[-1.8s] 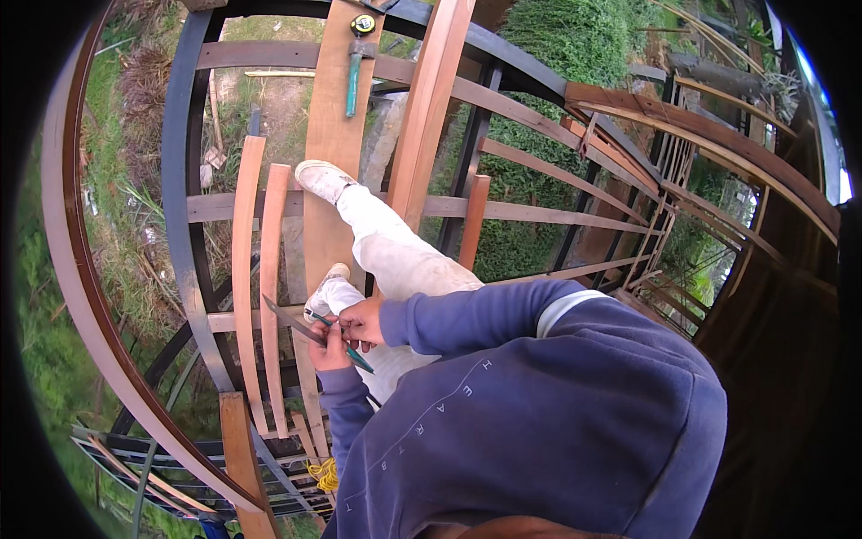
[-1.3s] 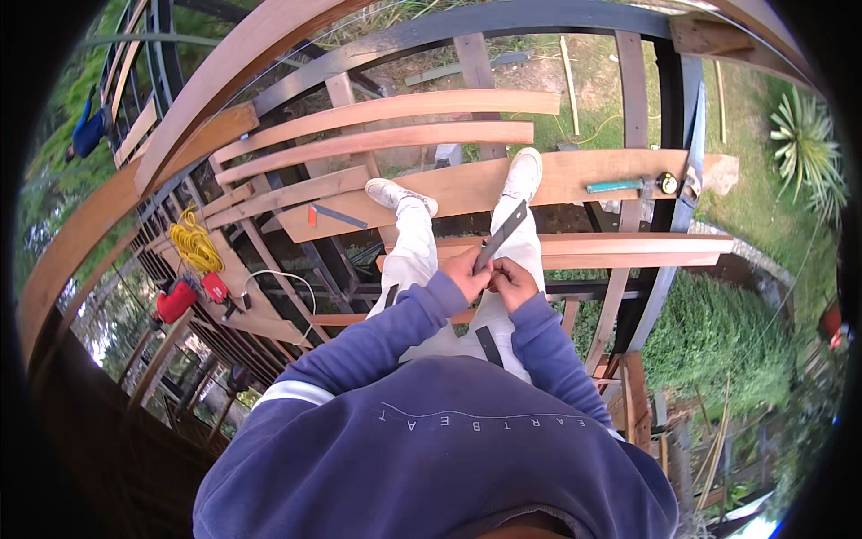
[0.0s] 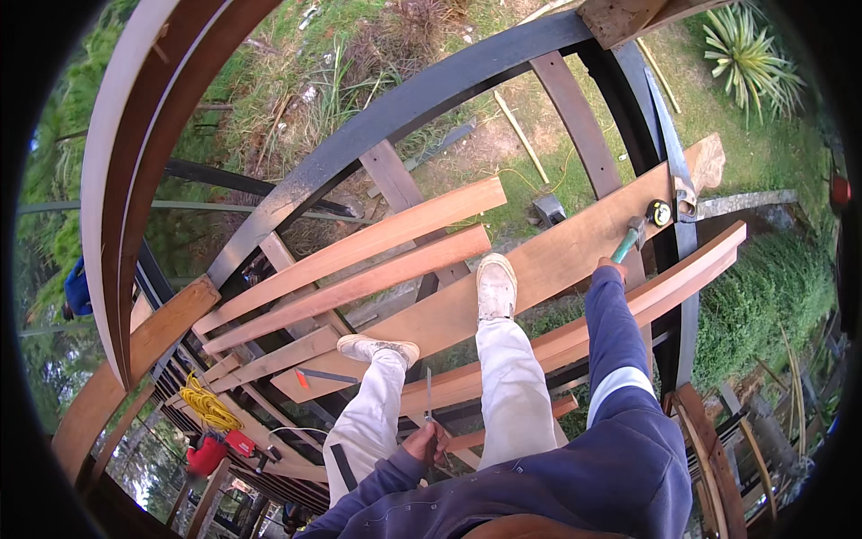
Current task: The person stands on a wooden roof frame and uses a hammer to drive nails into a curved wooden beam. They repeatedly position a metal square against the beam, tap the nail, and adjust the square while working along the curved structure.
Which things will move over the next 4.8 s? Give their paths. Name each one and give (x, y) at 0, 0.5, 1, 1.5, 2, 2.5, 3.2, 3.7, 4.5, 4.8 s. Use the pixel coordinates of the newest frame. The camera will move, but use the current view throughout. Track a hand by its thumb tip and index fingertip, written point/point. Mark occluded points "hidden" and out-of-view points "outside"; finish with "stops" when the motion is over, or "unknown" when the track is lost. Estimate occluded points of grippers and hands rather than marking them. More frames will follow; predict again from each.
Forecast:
green-handled hatchet hammer: (629, 240) (530, 299) (323, 362) (218, 417) (161, 393) (154, 384) (147, 381) (221, 395) (235, 363) (234, 364)
metal square with teal handle: (430, 411) (395, 466) (277, 492) (250, 484) (265, 473) (265, 466) (277, 466) (208, 425) (160, 402) (158, 400)
left hand: (426, 423)/(439, 437) (397, 475)/(428, 477) (276, 497)/(289, 491) (252, 493)/(263, 490) (267, 481)/(276, 482) (265, 474)/(274, 478) (279, 474)/(287, 478) (209, 431)/(219, 435) (159, 405)/(169, 409) (159, 405)/(168, 408)
right hand: (604, 262)/(615, 271) (569, 325)/(571, 311) (362, 383)/(375, 376) (243, 433)/(232, 413) (179, 383)/(176, 369) (171, 368)/(165, 360) (163, 367)/(161, 360) (248, 403)/(252, 388) (259, 373)/(263, 361) (260, 375)/(265, 364)

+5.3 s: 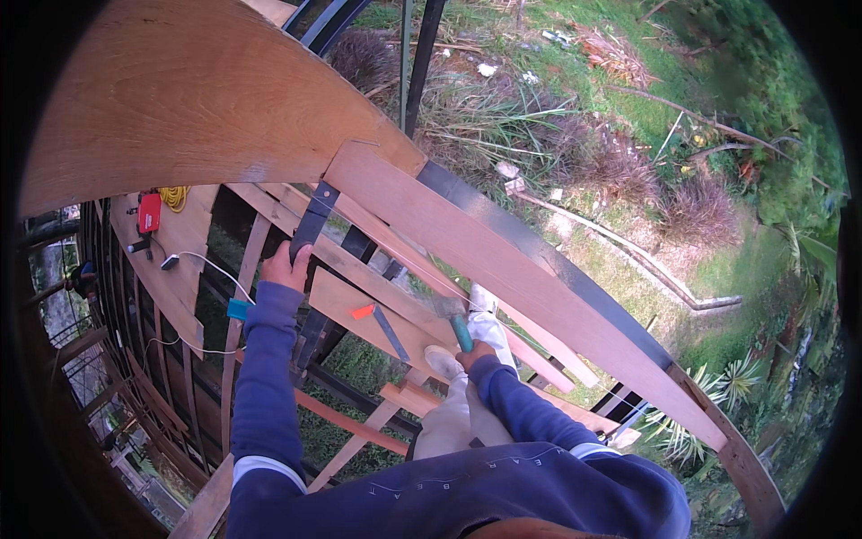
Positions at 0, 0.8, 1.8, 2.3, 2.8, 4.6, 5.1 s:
green-handled hatchet hammer: (459, 327) (478, 341) (538, 430) (524, 444) (509, 446) (585, 468) (616, 418)
metal square with teal handle: (304, 233) (342, 280) (395, 406) (457, 417) (536, 453) (591, 465) (584, 427)
left hand: (307, 247)/(296, 253) (345, 290)/(333, 294) (393, 413)/(390, 415) (455, 423)/(448, 423) (541, 449)/(534, 452) (600, 459)/(588, 466) (590, 419)/(582, 428)
right hand: (458, 354)/(468, 352) (472, 355)/(479, 360) (526, 445)/(534, 440) (517, 460)/(516, 457) (512, 481)/(514, 467) (594, 485)/(588, 481) (612, 422)/(614, 418)

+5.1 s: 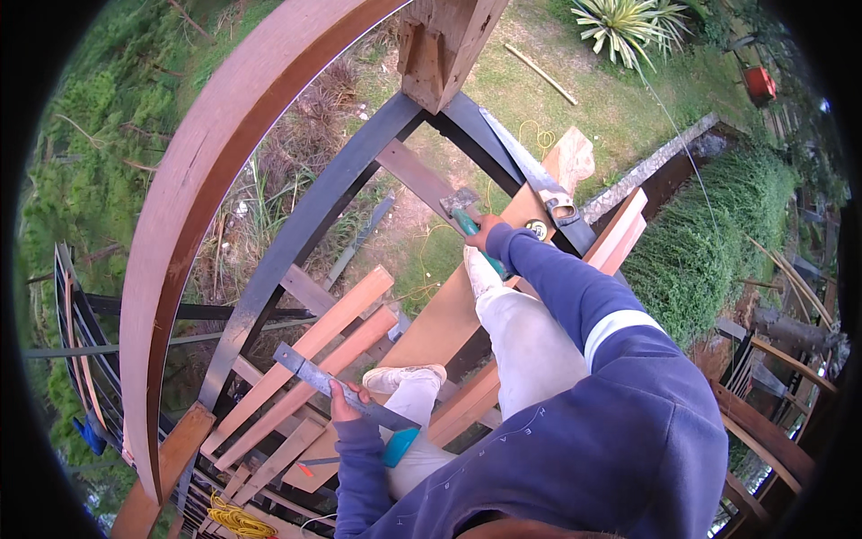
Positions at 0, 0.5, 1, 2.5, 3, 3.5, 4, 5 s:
green-handled hatchet hammer: (469, 225) (436, 186) (457, 213) (457, 213) (442, 191) (455, 201) (527, 158) outside
metal square with teal handle: (343, 393) (298, 350) (319, 314) (317, 307) (315, 319) (323, 324) (322, 309) (323, 327)
left hand: (328, 383)/(353, 390) (283, 350)/(315, 344) (296, 310)/(324, 306) (300, 302)/(325, 299) (297, 316)/(325, 311) (301, 319)/(331, 314) (301, 303)/(330, 302) (298, 321)/(329, 318)
right hand: (468, 240)/(473, 226) (450, 207)/(448, 187) (534, 44)/(541, 25) outside (456, 213)/(458, 188) (483, 215)/(482, 200) (523, 169)/(537, 137) outside

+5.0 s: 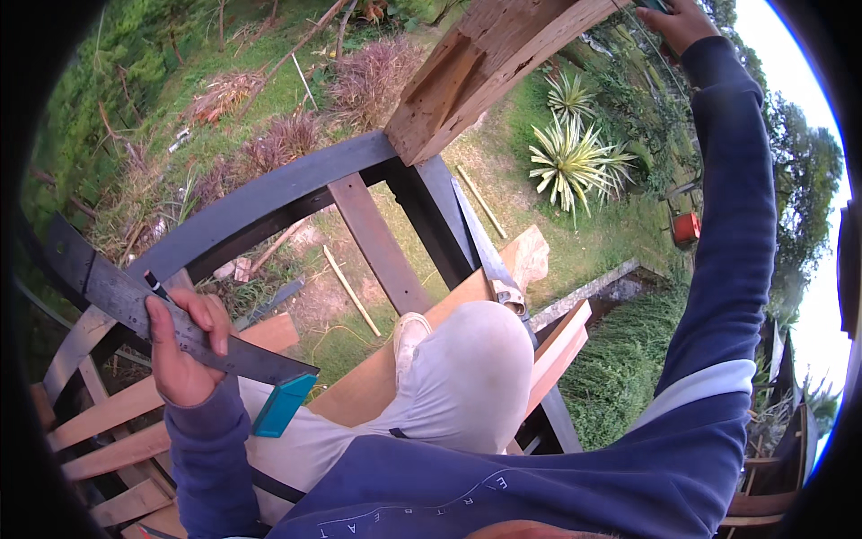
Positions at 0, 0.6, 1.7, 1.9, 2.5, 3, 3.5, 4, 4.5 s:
green-handled hatchet hammer: (652, 4) outside outside outside outside outside outside outside (442, 217)
metal square with teal handle: (182, 330) (201, 426) (172, 370) (173, 369) (169, 369) (169, 362) (169, 358) (166, 350) (182, 332)
dark pencil: (158, 287) (110, 376) (131, 336) (129, 331) (131, 333) (131, 324) (134, 323) (134, 314) (154, 291)
left hand: (147, 296)/(196, 320) (114, 384)/(145, 401) (118, 335)/(154, 348) (118, 335)/(155, 347) (118, 335)/(155, 347) (120, 329)/(155, 340) (122, 324)/(158, 337) (124, 317)/(160, 332) (143, 293)/(177, 313)
right hand: (639, 14)/outside (640, 6)/outside outside (621, 5)/outside (628, 5)/outside outside (624, 1)/outside outside (447, 254)/(455, 226)

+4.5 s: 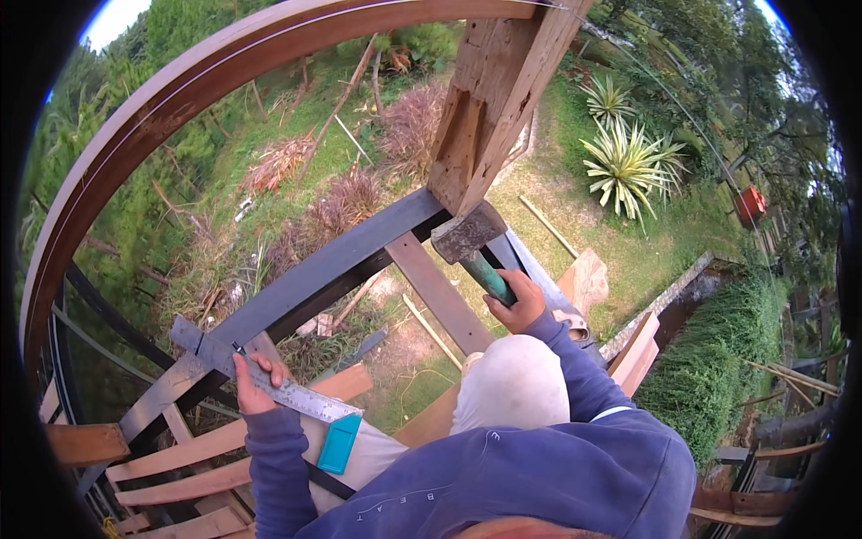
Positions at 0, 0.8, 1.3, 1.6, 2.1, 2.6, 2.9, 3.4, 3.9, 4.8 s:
green-handled hatchet hammer: (481, 267) (418, 269) (430, 242) (430, 242) (430, 242) (430, 242) (430, 242) (416, 260) (540, 96) (480, 67)
metal square with teal handle: (267, 381) (280, 366) (402, 232) (606, 110) (618, 85) (572, 205) (380, 445) (355, 466) (36, 293) (120, 177)
dark pencil: (241, 352) (270, 340) (385, 276) (526, 202) (447, 475) (495, 376) hidden hidden hidden (90, 208)
left hand: (232, 354)/(262, 368) (259, 345)/(287, 362) (434, 198)/(465, 247) (551, 191)/(551, 207) (474, 469)/(479, 478) (539, 363)/(540, 377) (372, 417)/(404, 439) (367, 451)/(384, 474) (76, 270)/(97, 244) (101, 226)/(102, 166)
right hand: (491, 299)/(495, 273) (430, 297)/(437, 278) (485, 358)/(469, 363) (682, 197)/(674, 159) (694, 138)/(675, 104) (695, 280)/(665, 236) (484, 445)/(458, 435) (424, 307)/(432, 297) (452, 161)/(467, 170) (398, 95)/(423, 94)

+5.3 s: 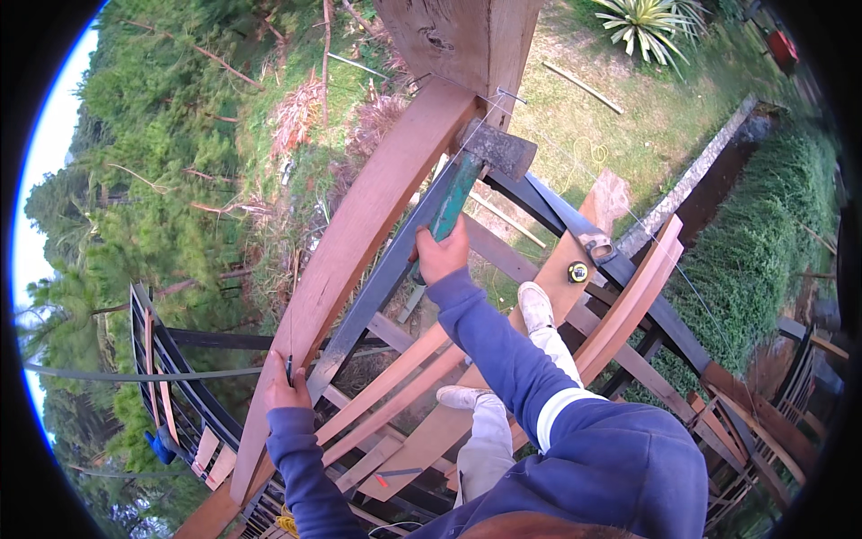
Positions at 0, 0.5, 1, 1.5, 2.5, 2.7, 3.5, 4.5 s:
green-handled hatchet hammer: (462, 183) (458, 186) (521, 168) (495, 130) (498, 413) (574, 364) (639, 179) (623, 164)
metal square with teal handle: (291, 348) (288, 342) (298, 345) (302, 345) (421, 384) (509, 329) (565, 152) (563, 141)
dark pencil: (290, 371) (291, 372) (298, 370) (300, 366) hidden hidden (490, 406) (486, 413)
left hand: (299, 371)/(271, 347) (301, 369)/(273, 345) (306, 369)/(278, 347) (307, 366)/(279, 346) (451, 375)/(459, 379) (536, 328)/(543, 331) (504, 403)/(505, 404) (499, 410)/(500, 413)
right hand: (421, 227)/(435, 214) (417, 225)/(429, 213) (528, 230)/(549, 193) (535, 196)/(549, 140) (504, 415)/(500, 396) (566, 365)/(574, 355) (634, 199)/(651, 196) (632, 189)/(650, 192)

